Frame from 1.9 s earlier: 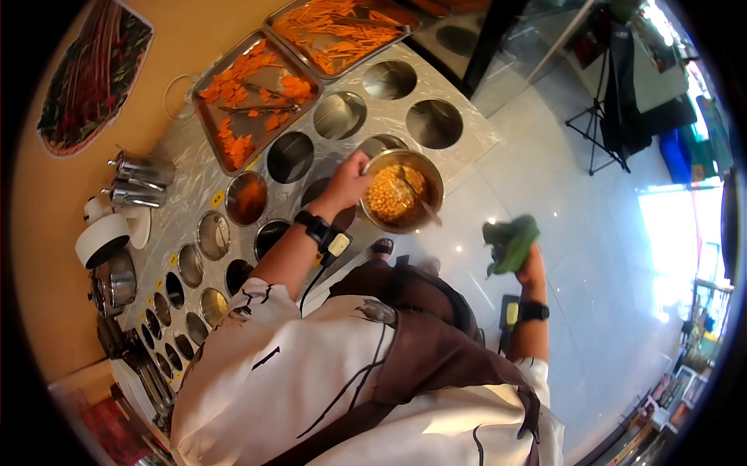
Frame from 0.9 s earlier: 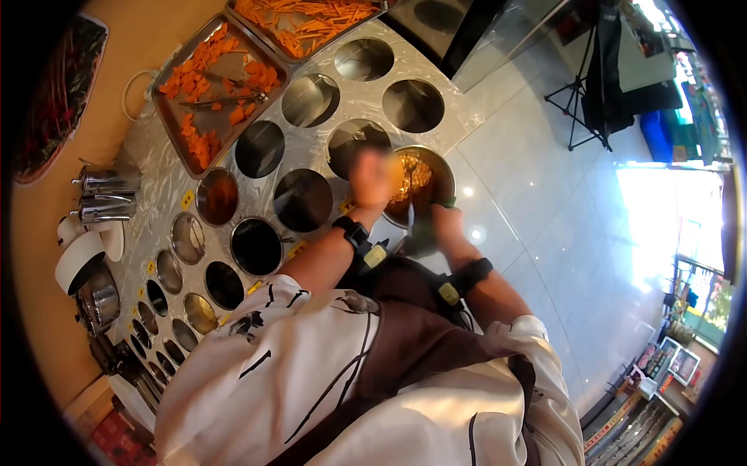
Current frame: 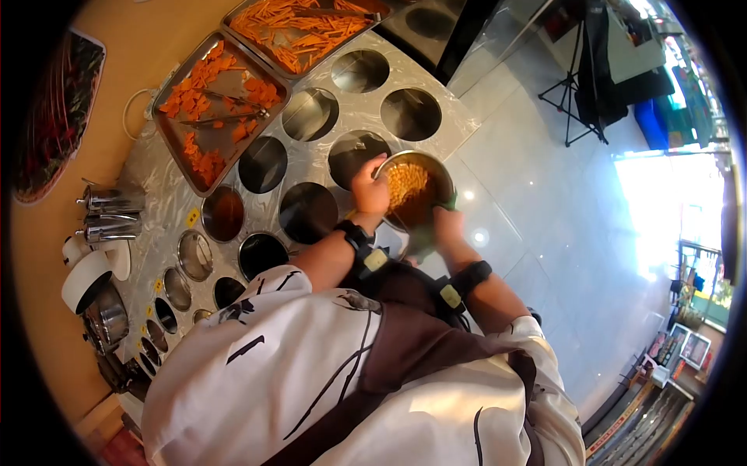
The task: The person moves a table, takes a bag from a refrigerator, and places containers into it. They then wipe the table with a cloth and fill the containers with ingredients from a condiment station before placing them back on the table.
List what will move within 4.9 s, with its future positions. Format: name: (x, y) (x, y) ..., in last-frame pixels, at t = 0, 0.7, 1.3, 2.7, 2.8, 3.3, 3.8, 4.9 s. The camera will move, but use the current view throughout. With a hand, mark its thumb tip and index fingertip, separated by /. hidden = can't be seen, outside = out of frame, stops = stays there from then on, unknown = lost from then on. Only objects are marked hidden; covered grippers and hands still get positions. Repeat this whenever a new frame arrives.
green cleaning cloth: (425, 235) (436, 170) (428, 218) (433, 378) (421, 393) (414, 410) (413, 406) (405, 383)
steel pot of soybeans: (413, 190) (404, 203) (399, 188) (461, 366) (449, 391) (428, 426) stops
left hand: (390, 166)/(387, 155) (395, 168)/(407, 157) (373, 174)/(375, 162) (431, 299)/(427, 295) (443, 318)/(440, 312) (434, 389)/(433, 380) (399, 345)/(400, 341) (213, 216)/(211, 209)
right hand: (433, 206)/(434, 209) (432, 194)/(431, 193) (427, 192)/(432, 196) (451, 378)/(445, 373) (438, 398)/(434, 392) (418, 423)/(420, 417) (429, 411)/(427, 403) (427, 385)/(417, 374)

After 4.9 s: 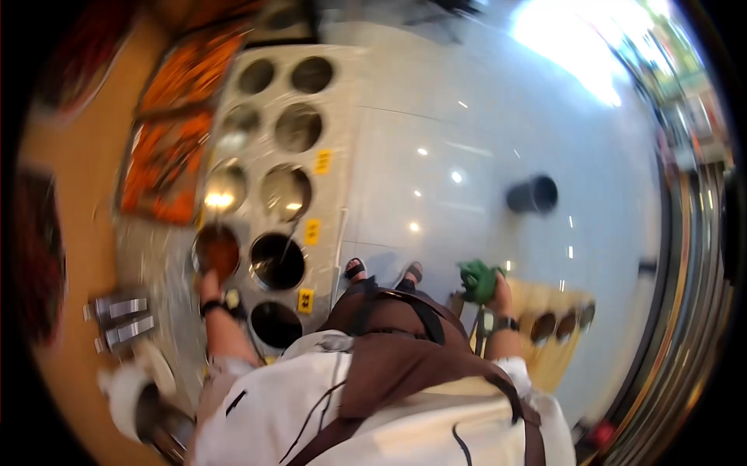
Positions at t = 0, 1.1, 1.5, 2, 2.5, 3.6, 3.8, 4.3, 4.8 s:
green cleaning cloth: (477, 281) (514, 334) (504, 366) (512, 389) (523, 361) (512, 357) (507, 361) (491, 362) (496, 369)
steel pot of smooth orange sauce: (216, 250) (393, 211) (535, 302) (516, 350) (512, 351) (506, 352) stops
left hand: (215, 271)/(210, 267) (380, 232)/(364, 209) (544, 288)/(546, 284) (527, 335)/(529, 331) (522, 338)/(525, 336) (519, 342)/(521, 343) (515, 341)/(518, 342) (508, 335)/(512, 333) (514, 347)/(517, 346)
right hand: (496, 266)/(479, 264) (522, 328)/(516, 331) (506, 369)/(497, 375) (520, 392)/(516, 390) (520, 362)/(520, 361) (509, 357)/(512, 351) (502, 360)/(506, 356) (496, 362)/(496, 362) (493, 365)/(496, 364)

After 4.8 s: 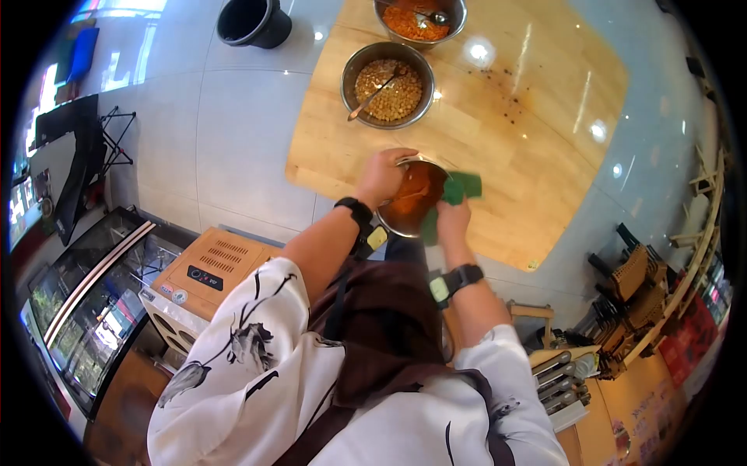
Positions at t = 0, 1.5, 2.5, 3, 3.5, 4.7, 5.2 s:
green cleaning cloth: (456, 191) (489, 160) (451, 216) (378, 298) (396, 309) (552, 224) (527, 176)
steel pot of smooth orange sauce: (413, 196) (498, 119) (512, 26) stops
steel pot of dark sauce: hidden hidden (255, 403) (261, 391) (260, 386) (430, 240) (476, 182)
left hand: (409, 165)/(414, 150) (373, 188)/(373, 184) (238, 359)/(234, 354) (272, 389)/(276, 394) (269, 389)/(268, 386) (372, 231)/(370, 220) (449, 151)/(449, 144)
right hand: (441, 199)/(449, 185) (505, 141)/(499, 142) (450, 199)/(445, 205) (360, 291)/(363, 288) (379, 295)/(378, 293) (576, 205)/(564, 206) (529, 186)/(526, 175)

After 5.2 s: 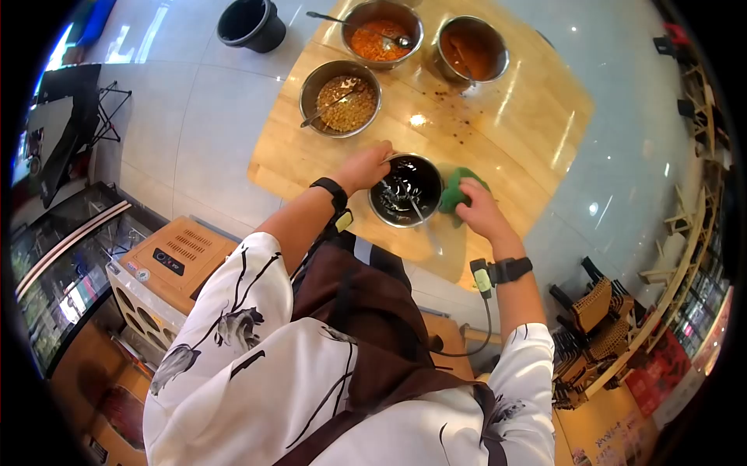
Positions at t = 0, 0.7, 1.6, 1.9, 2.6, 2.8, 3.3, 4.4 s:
green cleaning cloth: (459, 189) (453, 193) (432, 210) (426, 213) (443, 210) (440, 218) (426, 201) (428, 223)
steel pot of dark sauce: (405, 190) (406, 186) (406, 188) (410, 183) (404, 187) (404, 183) (403, 167) (428, 114)
left hand: (387, 162)/(389, 155) (394, 157)/(401, 146) (399, 157)/(409, 148) (384, 166)/(388, 155) (396, 156)/(404, 149) (385, 160)/(388, 148) (386, 157)/(385, 165) (390, 136)/(396, 150)
right hand: (460, 198)/(458, 188) (427, 185)/(433, 175) (430, 192)/(433, 189) (420, 197)/(420, 198) (431, 183)/(434, 165) (426, 193)/(433, 184) (433, 168)/(433, 163) (451, 212)/(447, 209)

